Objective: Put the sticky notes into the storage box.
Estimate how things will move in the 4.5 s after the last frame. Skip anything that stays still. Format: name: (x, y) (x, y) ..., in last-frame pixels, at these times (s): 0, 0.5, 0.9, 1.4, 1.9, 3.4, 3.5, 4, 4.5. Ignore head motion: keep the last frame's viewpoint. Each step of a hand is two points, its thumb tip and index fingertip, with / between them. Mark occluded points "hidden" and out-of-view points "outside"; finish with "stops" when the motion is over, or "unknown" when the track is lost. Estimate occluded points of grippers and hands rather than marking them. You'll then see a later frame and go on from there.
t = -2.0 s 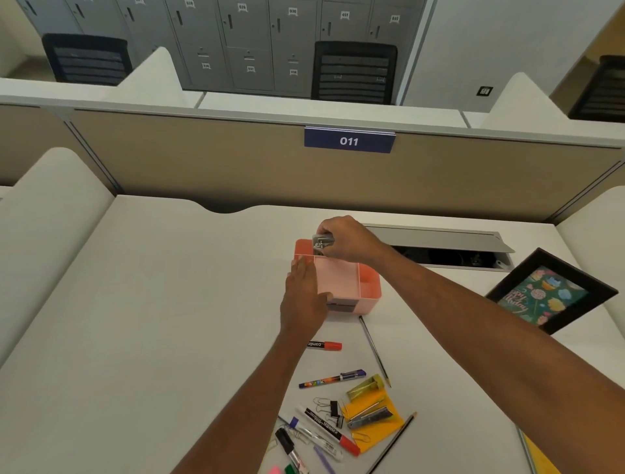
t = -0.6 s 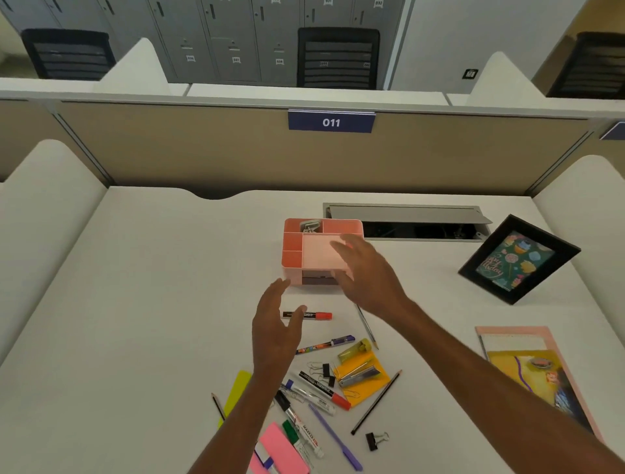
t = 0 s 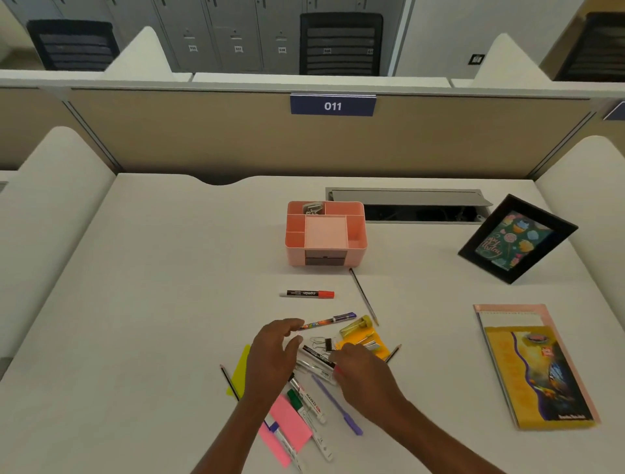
orange sticky note pad: (367, 341) (367, 341) (363, 351) (364, 353) (363, 356) (356, 195) (354, 194) (346, 208) (345, 210)
small silver and yellow stapler: (366, 344) (366, 344) (362, 348) (361, 348) (357, 341) (353, 331) stops
left hand: (297, 339)/(301, 321) (293, 345)/(297, 329) (342, 362)/(344, 343) (346, 367)/(344, 343) (349, 373)/(342, 349) (340, 184)/(343, 183) (337, 183)/(342, 181) (334, 203)/(333, 203) (333, 207)/(331, 201)
right hand: (337, 370)/(331, 361) (360, 358)/(371, 334) (353, 365)/(386, 334) (373, 360)/(386, 343) (385, 359)/(382, 352) (380, 183)/(370, 184) (375, 182)/(367, 183) (363, 209)/(359, 213) (356, 212)/(358, 204)

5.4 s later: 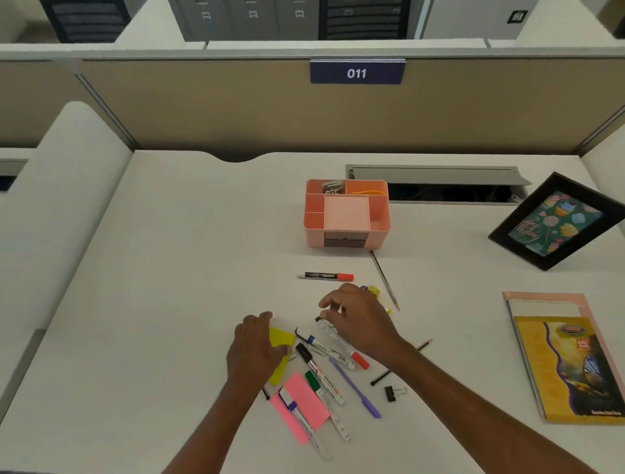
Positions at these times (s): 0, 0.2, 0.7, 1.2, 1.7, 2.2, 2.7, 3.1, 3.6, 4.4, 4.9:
yellow-green sticky note pad: (279, 350) (281, 349) (282, 335) (293, 342) (332, 297) (372, 209) (377, 168) (376, 184) (370, 187) stops
left hand: (290, 345)/(270, 314) (294, 352)/(271, 317) (295, 348)/(276, 311) (278, 325)/(288, 315) (318, 281)/(322, 276) (353, 197)/(351, 190) (359, 158)/(359, 155) (360, 178)/(360, 177) (357, 180)/(355, 184) (349, 205)/(349, 199) (330, 291)/(328, 278)
right hand: (324, 311)/(321, 306) (323, 319)/(322, 315) (321, 329)/(319, 323) (316, 334)/(315, 316) (350, 283)/(345, 277) (393, 198)/(389, 194) (396, 160)/(390, 157) (388, 176)/(386, 181) (384, 188)/(381, 190) (383, 198)/(381, 196) (351, 277)/(347, 266)

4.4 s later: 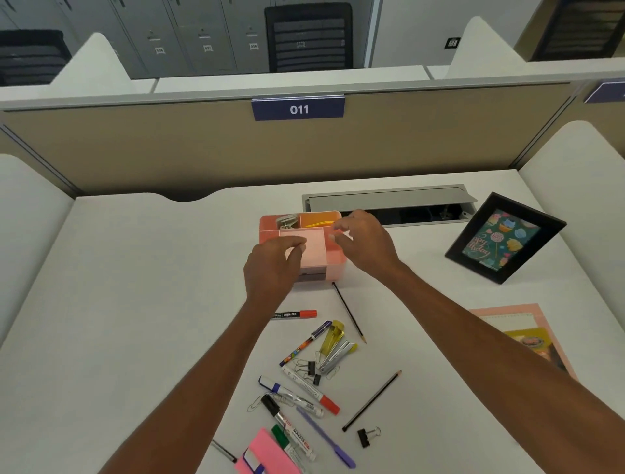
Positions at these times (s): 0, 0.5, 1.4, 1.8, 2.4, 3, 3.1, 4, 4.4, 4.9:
pink sticky note pad: (267, 456) (267, 456) (275, 460) (274, 463) (269, 400) (258, 383) (259, 384) (280, 355) (307, 288) (324, 220)
white marker with black cap: (289, 427) (289, 427) (289, 427) (289, 427) (285, 418) (281, 409) (282, 409) (293, 418) stops
white marker with blue cap: (256, 465) (256, 465) (256, 465) outside outside (276, 431) (276, 431) (292, 443) stops
white marker with green cap: (289, 449) (289, 449) (289, 449) (289, 449) (289, 449) (283, 425) (284, 424) (304, 440) stops
left hand: (300, 243)/(300, 236) (286, 339)/(283, 324) (260, 441)/(258, 415) (255, 438)/(259, 437) (232, 405)/(243, 403) (224, 396)/(228, 396) (224, 398)/(228, 396) (246, 369)/(247, 369) (294, 292)/(282, 267) (304, 212)/(307, 205)
right hand: (335, 231)/(334, 228) (306, 321)/(302, 308) outside/(293, 442) (286, 463)/(294, 435) (280, 469)/(287, 448) outside/(299, 449) outside/(301, 452) (291, 358)/(304, 321) (326, 275)/(319, 269) (343, 204)/(336, 205)

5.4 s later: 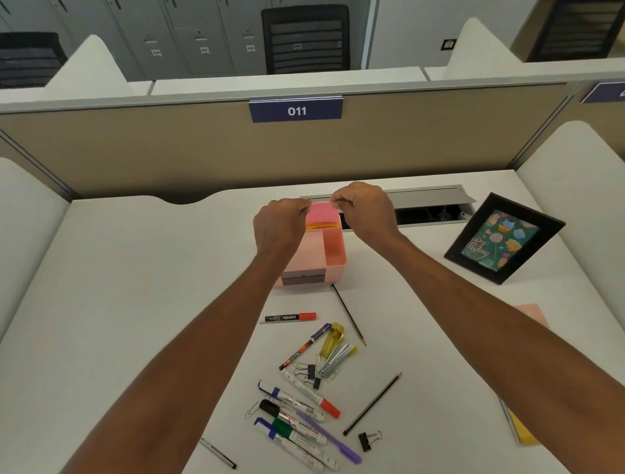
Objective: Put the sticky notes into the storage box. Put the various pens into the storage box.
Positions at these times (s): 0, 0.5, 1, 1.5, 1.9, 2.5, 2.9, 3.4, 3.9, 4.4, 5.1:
pink sticky note pad: (323, 213) (319, 219) (317, 218) (316, 224) stops
white marker with red cap: (311, 394) (311, 394) (311, 394) (311, 394) (311, 394) (309, 393) (309, 391) (305, 356) (298, 287) (265, 231) (261, 235)
left hand: (301, 204)/(303, 206) (302, 222)/(306, 220) (302, 229)/(304, 221) (299, 264)/(299, 252) (273, 366)/(265, 349) (256, 393)/(268, 372) (261, 393)/(269, 378) (260, 393)/(268, 379) (258, 398)/(257, 364) (261, 398)/(267, 379) (257, 385)/(265, 368)
right hand: (341, 201)/(334, 203) (340, 221)/(331, 222) (335, 224)/(328, 218) (333, 265)/(327, 257) (324, 388)/(319, 371) (322, 419)/(324, 397) (325, 398)/(326, 388) (317, 347)/(313, 337) (311, 278)/(310, 269) (269, 218)/(266, 214) (265, 229)/(259, 230)

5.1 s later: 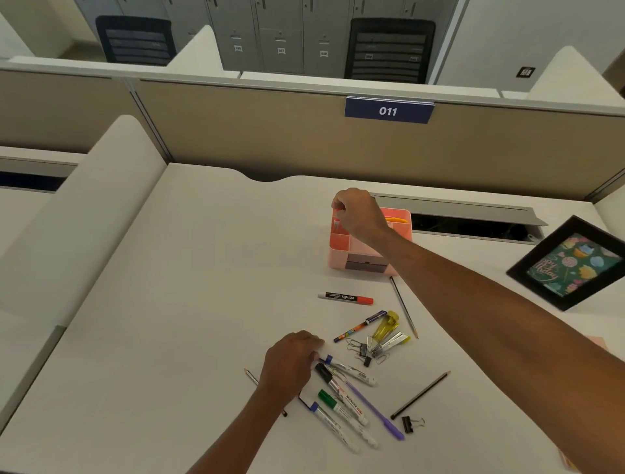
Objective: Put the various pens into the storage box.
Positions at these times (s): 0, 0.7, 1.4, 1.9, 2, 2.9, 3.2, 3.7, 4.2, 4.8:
white marker with blue cap: (349, 370) (349, 370) (336, 363) (335, 345) (346, 335) (346, 210) (344, 216) stops
left hand: (314, 349)/(321, 337) (314, 351)/(321, 340) (312, 356)/(319, 349) (325, 346)/(329, 332) (326, 341)/(322, 313) (326, 337)/(302, 297) (327, 336)/(301, 296) (326, 338)/(300, 296) (339, 308)/(337, 284) (355, 300)/(365, 299)
right hand: (344, 212)/(339, 212) (344, 210)/(340, 204) (342, 351)/(339, 337) (339, 347)/(336, 338) (344, 338)/(341, 324) (348, 204)/(349, 201) (345, 209)/(346, 208) (345, 213)/(345, 209) (365, 235)/(370, 223) (386, 310)/(385, 299)

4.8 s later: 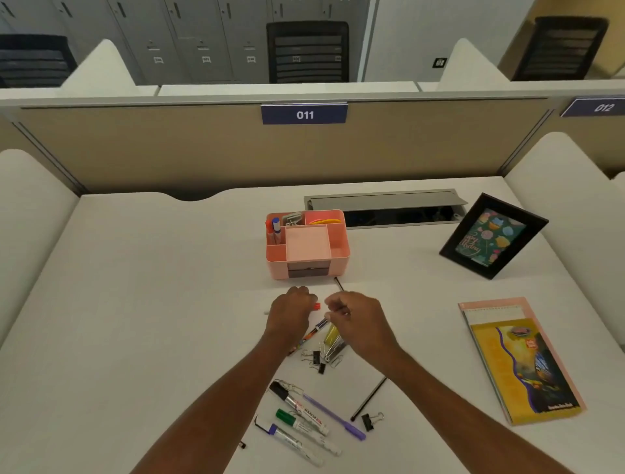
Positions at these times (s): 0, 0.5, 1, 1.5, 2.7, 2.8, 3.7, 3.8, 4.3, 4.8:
black marker with orange-red cap: (301, 309) (307, 285) (271, 237) (268, 228) (271, 234) stops
white marker with black cap: (300, 409) (300, 409) (276, 381) (277, 382) (307, 283) (304, 273) (280, 218) (280, 221) (280, 229) (279, 228)
left hand: (301, 309)/(312, 305) (310, 288)/(311, 277) (264, 225)/(259, 217) (262, 216)/(257, 212) (267, 228)/(263, 223) (268, 228)/(263, 220) (258, 249)/(250, 239) (256, 255)/(250, 246) (244, 279)/(243, 269) (237, 295)/(237, 285)
right hand: (328, 315)/(327, 304) (307, 384)/(302, 372) (287, 390)/(283, 378) (295, 393)/(286, 378) (305, 267)/(306, 248) (302, 254)/(303, 237) (279, 210)/(285, 203) (279, 214)/(285, 207) (282, 224)/(285, 219) (287, 227)/(287, 213)

